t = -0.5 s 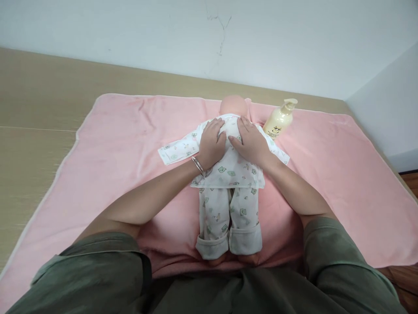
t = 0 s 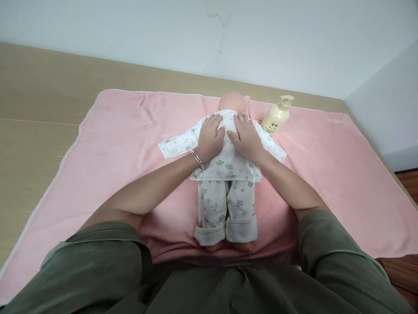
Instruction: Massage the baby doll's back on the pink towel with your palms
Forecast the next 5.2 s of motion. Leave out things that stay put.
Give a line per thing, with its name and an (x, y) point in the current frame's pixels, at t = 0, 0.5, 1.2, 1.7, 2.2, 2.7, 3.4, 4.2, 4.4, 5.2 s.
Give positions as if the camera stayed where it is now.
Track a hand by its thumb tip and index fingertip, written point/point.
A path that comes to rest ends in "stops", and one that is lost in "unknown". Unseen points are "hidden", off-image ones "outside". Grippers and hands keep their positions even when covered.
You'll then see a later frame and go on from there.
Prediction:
right hand: (228, 131)/(232, 116) (229, 132)/(232, 120) (231, 133)/(233, 122) (231, 135)/(234, 125) (232, 129)/(237, 118) (229, 130)/(233, 117) (232, 125)/(238, 115) (233, 130)/(235, 117) stops

